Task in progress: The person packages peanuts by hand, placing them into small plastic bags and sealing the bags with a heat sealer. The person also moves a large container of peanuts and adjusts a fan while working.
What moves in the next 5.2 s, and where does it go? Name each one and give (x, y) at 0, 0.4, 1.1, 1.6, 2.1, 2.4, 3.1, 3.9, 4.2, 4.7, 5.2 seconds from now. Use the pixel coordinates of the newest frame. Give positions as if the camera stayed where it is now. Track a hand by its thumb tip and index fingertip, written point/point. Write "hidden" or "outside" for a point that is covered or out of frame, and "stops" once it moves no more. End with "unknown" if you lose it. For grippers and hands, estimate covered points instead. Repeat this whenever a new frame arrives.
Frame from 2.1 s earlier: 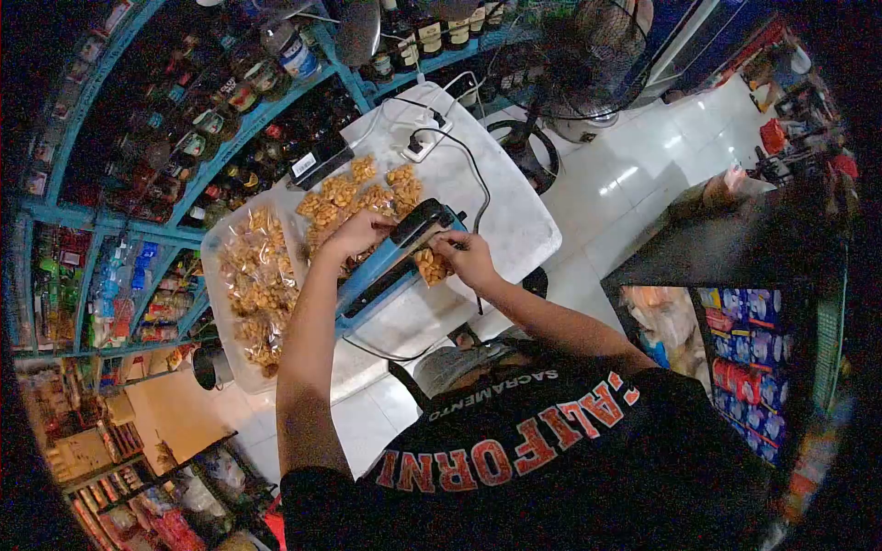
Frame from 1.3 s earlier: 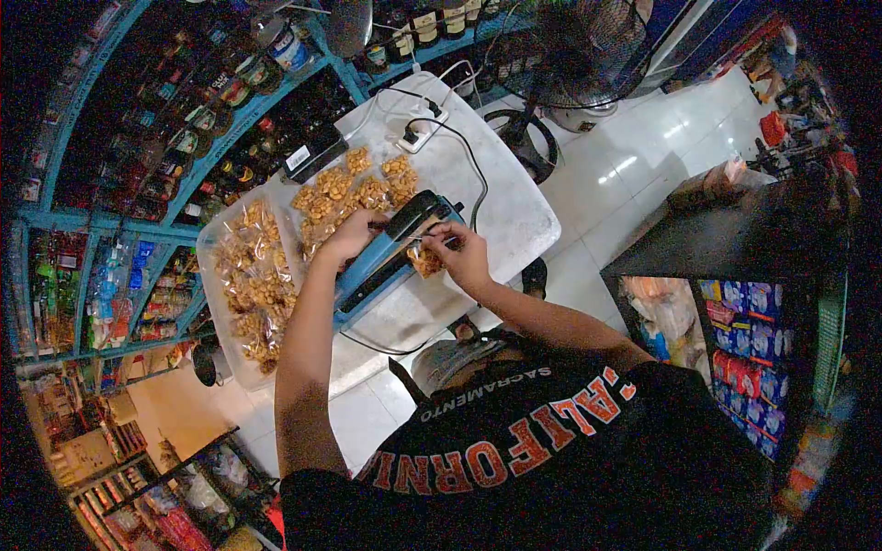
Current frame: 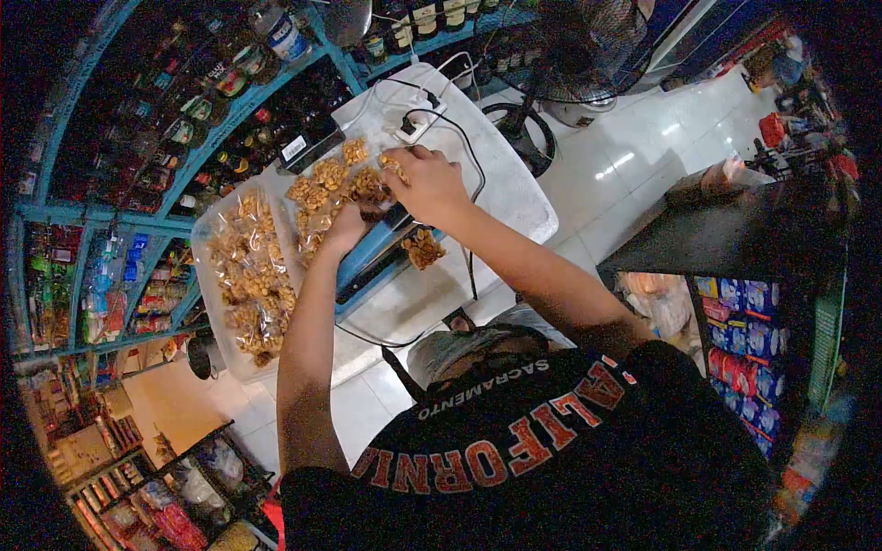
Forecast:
left hand: (378, 220)/(381, 209) (381, 228)/(386, 221) (384, 227)/(384, 214) (408, 188)/(403, 195) (411, 193)/(399, 202) stops
right hand: (388, 175)/(394, 155) (411, 178)/(410, 168) (420, 182)/(419, 175) (417, 181)/(421, 171) (418, 182)/(417, 171) stops

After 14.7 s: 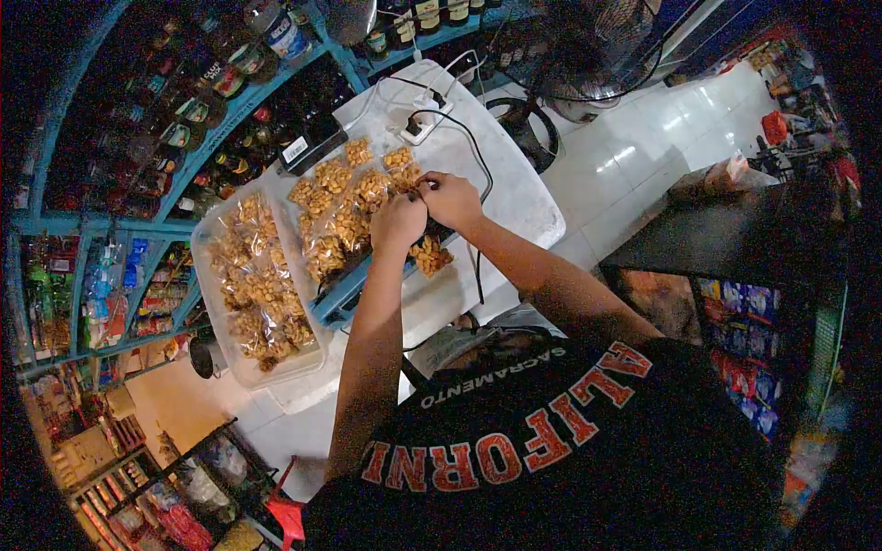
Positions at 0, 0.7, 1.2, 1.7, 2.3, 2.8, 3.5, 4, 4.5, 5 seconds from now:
left hand: (416, 201)/(410, 206) (417, 202)/(408, 206) (413, 199)/(406, 203) (413, 200)/(406, 204) (412, 201)/(406, 204) (415, 200)/(408, 204) (414, 202)/(406, 206) (414, 199)/(406, 203) (416, 201)/(406, 207) (447, 202)/(430, 189)
right hand: (422, 183)/(424, 181) (424, 184)/(425, 182) (422, 183)/(425, 182) (421, 185)/(424, 181) (425, 185)/(423, 182) (424, 185)/(423, 183) (424, 185)/(423, 181) (423, 183)/(425, 180) (422, 185)/(422, 180) (464, 258)/(470, 241)

